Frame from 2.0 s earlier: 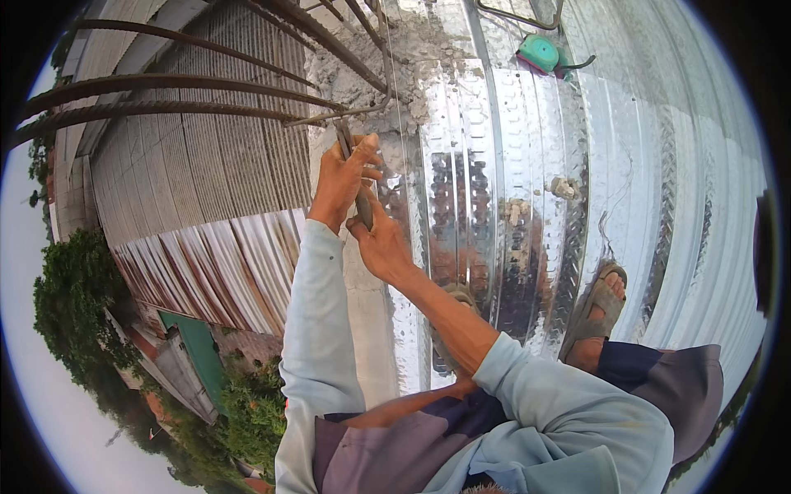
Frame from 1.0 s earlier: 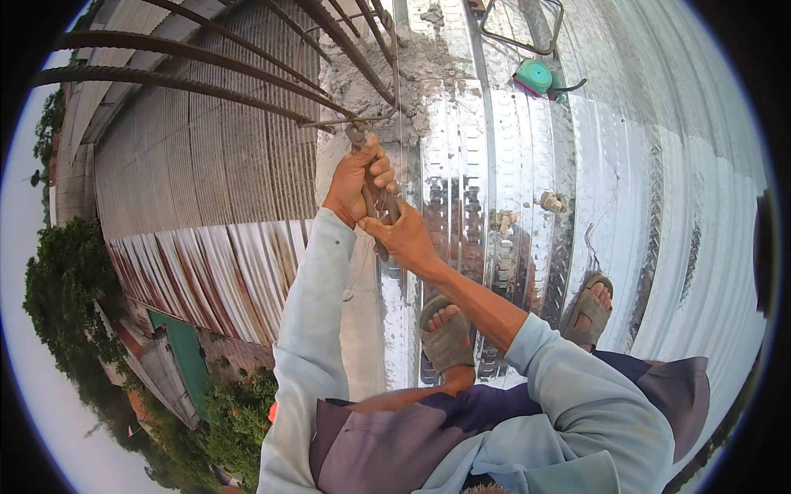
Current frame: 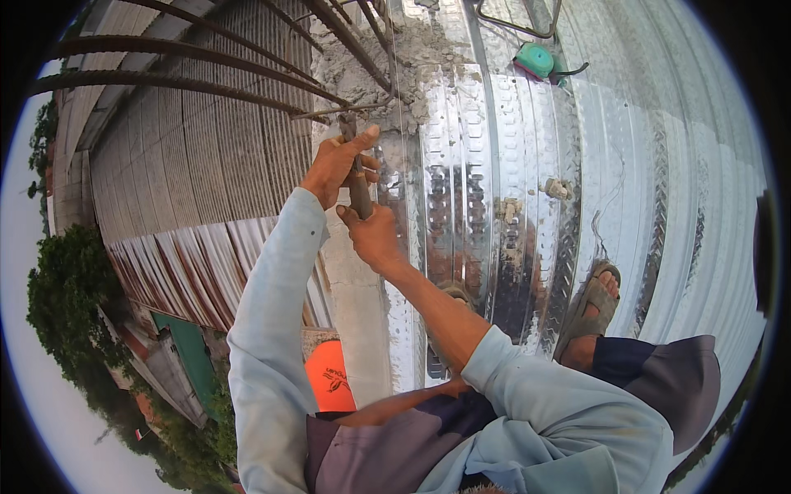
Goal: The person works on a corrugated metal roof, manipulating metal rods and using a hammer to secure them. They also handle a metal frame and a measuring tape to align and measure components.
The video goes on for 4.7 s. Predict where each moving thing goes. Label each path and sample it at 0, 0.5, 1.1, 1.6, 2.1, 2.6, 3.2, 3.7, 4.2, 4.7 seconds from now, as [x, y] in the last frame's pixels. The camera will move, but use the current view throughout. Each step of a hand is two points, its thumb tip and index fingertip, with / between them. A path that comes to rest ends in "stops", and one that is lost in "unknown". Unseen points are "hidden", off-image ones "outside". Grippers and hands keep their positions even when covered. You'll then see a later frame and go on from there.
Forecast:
rusty steel pincers: [356, 179] [367, 185] [377, 185] [384, 185] [381, 189] [329, 215] [466, 196] [524, 237] [515, 254] [515, 254]
thin tie wire: hidden hidden hidden hidden [414, 236] [432, 220] [669, 178] [633, 267] [598, 183] [596, 205]
left hand: [374, 129]/[367, 149] [370, 124]/[368, 145] [369, 118]/[371, 138] [360, 117]/[373, 132] [351, 131]/[369, 151] [273, 191]/[288, 196] [447, 146]/[459, 148] [540, 219]/[533, 231] [559, 181]/[538, 173] [596, 211]/[580, 209]
right hand: [336, 216]/[346, 215] [361, 223]/[375, 224] [372, 207]/[379, 227] [411, 196]/[393, 224] [419, 231]/[416, 238] [450, 230]/[446, 230] [715, 249]/[716, 255] [653, 288]/[654, 286] [610, 205]/[613, 216] [613, 171]/[610, 174]

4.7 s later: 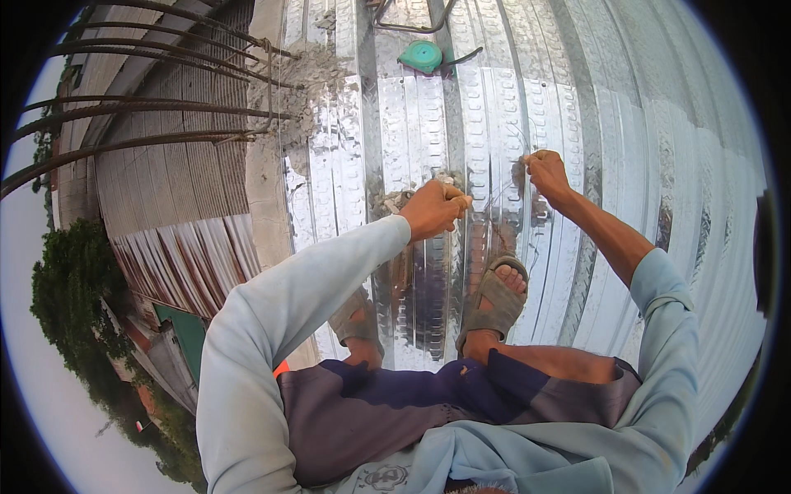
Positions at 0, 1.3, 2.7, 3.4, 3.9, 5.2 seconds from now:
thin tie wire: [494, 195] [288, 175] [340, 190] [342, 169] [351, 203] [301, 215]
left hand: [472, 200]/[465, 200] [194, 130]/[212, 129] [258, 163]/[265, 161] [250, 165]/[256, 164] [272, 156]/[284, 157] [265, 207]/[278, 204]
right hand: [526, 158]/[528, 163] [362, 179]/[356, 197] [407, 116]/[399, 139] [400, 152]/[397, 165] [416, 233]/[435, 234] [318, 212]/[326, 218]

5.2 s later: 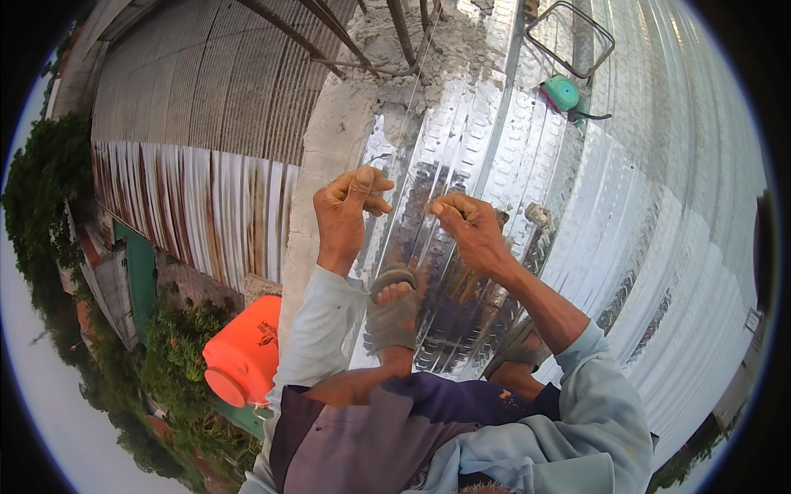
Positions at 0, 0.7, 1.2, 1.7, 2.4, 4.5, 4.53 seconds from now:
thin tie wire: [408, 198] [403, 162] [367, 204] [359, 209] [374, 198] [393, 189] [390, 191]
left hand: [365, 170]/[373, 171] [353, 195]/[348, 191] [356, 211]/[357, 217] [334, 182]/[344, 171] [316, 171]/[332, 164] [363, 168]/[377, 174] [359, 167]/[373, 174]
right hand: [436, 204]/[433, 212] [449, 188]/[444, 194] [384, 215]/[379, 208] [374, 221]/[367, 231] [391, 215]/[387, 217] [406, 224]/[402, 200] [405, 230]/[398, 205]

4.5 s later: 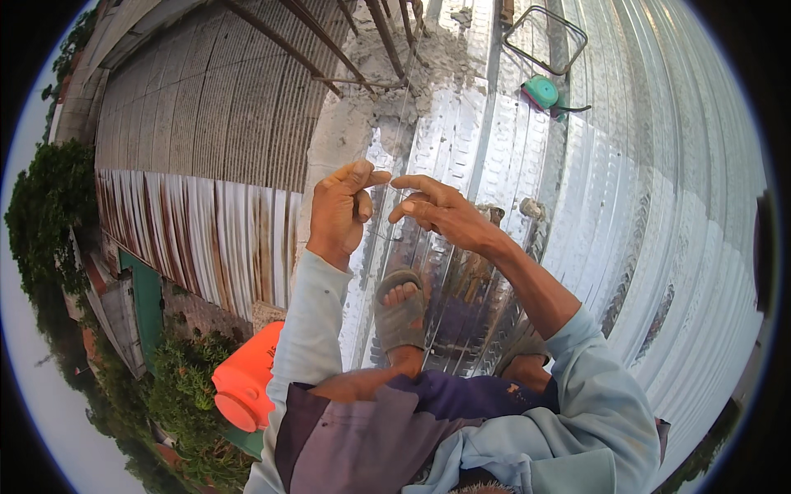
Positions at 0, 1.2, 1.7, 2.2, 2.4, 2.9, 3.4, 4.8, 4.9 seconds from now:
thin tie wire: [391, 183] [398, 185] [395, 181] [382, 188] [391, 194] [417, 177] [418, 150] [411, 87] [410, 79]
left hand: [362, 162]/[375, 169] [351, 151]/[366, 155] [327, 145]/[340, 148] [338, 141]/[347, 145] [333, 141]/[345, 146] [383, 138]/[392, 145] [368, 121]/[375, 122] [378, 86]/[386, 82] [378, 88]/[385, 82]
right hand: [406, 217]/[399, 197] [414, 221]/[410, 216] [422, 205]/[419, 199] [405, 221]/[412, 211] [413, 204]/[409, 217] [430, 188]/[434, 195] [442, 166]/[438, 169] [425, 76]/[422, 82] [424, 73]/[421, 81]

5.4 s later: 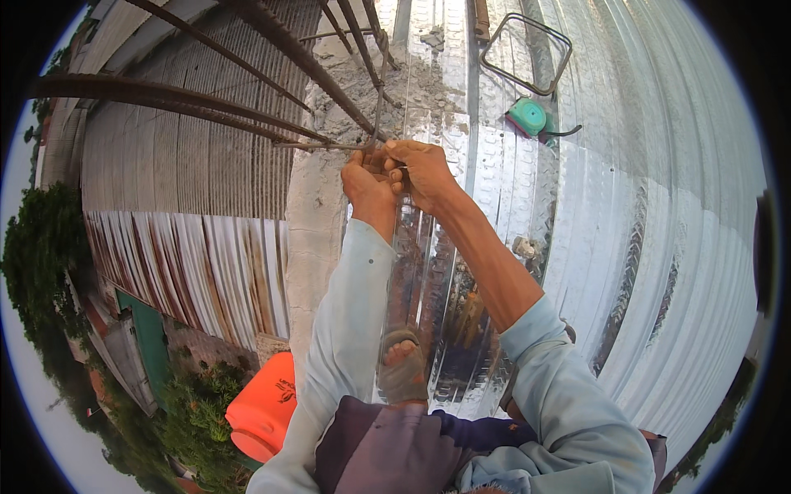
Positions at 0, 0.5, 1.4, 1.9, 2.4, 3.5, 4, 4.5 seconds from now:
thin tie wire: [381, 151] [371, 151] [387, 146] [363, 145] [371, 144] [365, 147] [369, 136] [367, 129]
thick ribbed rebar rod: [290, 47] [290, 47] [290, 47] outside outside [141, 172] [124, 172] [83, 141]
left hand: [358, 152]/[371, 146] [340, 177]/[346, 173] [376, 165]/[376, 160] unknown
right hand: [391, 141]/[386, 151] [381, 138]/[374, 142] [375, 154]/[380, 138] [366, 151]/[370, 145] [373, 146]/[376, 147] [370, 147]/[374, 147] [369, 137]/[374, 135] [371, 123]/[369, 113]

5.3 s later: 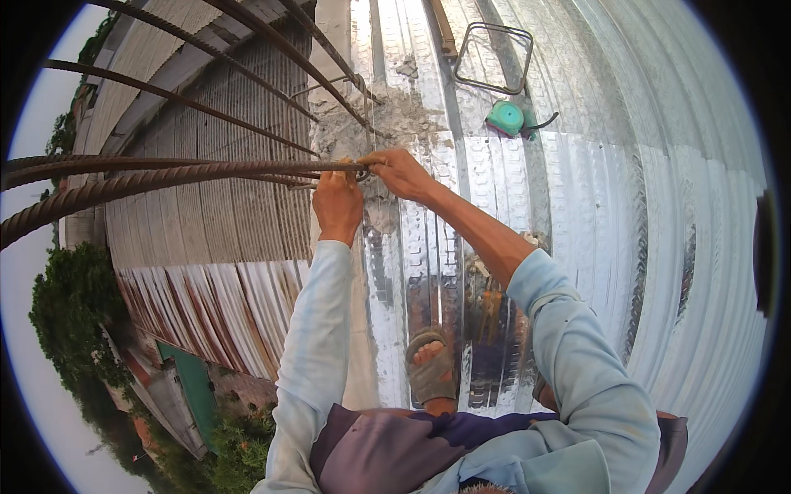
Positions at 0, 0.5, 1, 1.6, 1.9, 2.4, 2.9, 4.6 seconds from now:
thin tie wire: [358, 169] [369, 175] [367, 178] [365, 183] [364, 183] [370, 182] [369, 174] [361, 183]
left hand: [350, 172]/[348, 159] [351, 178]/[347, 179] [362, 184]/[354, 176] [359, 191]/[353, 174] [357, 190]/[358, 180] [361, 179]/[358, 176] [362, 182]/[357, 180] [355, 186]/[353, 179]
right hand: [373, 164]/[363, 158] [377, 175]/[375, 176] [375, 179]/[374, 177] [369, 194]/[370, 182] [362, 197]/[367, 189] [374, 191]/[379, 184] [381, 175]/[381, 173] [361, 190]/[368, 182]

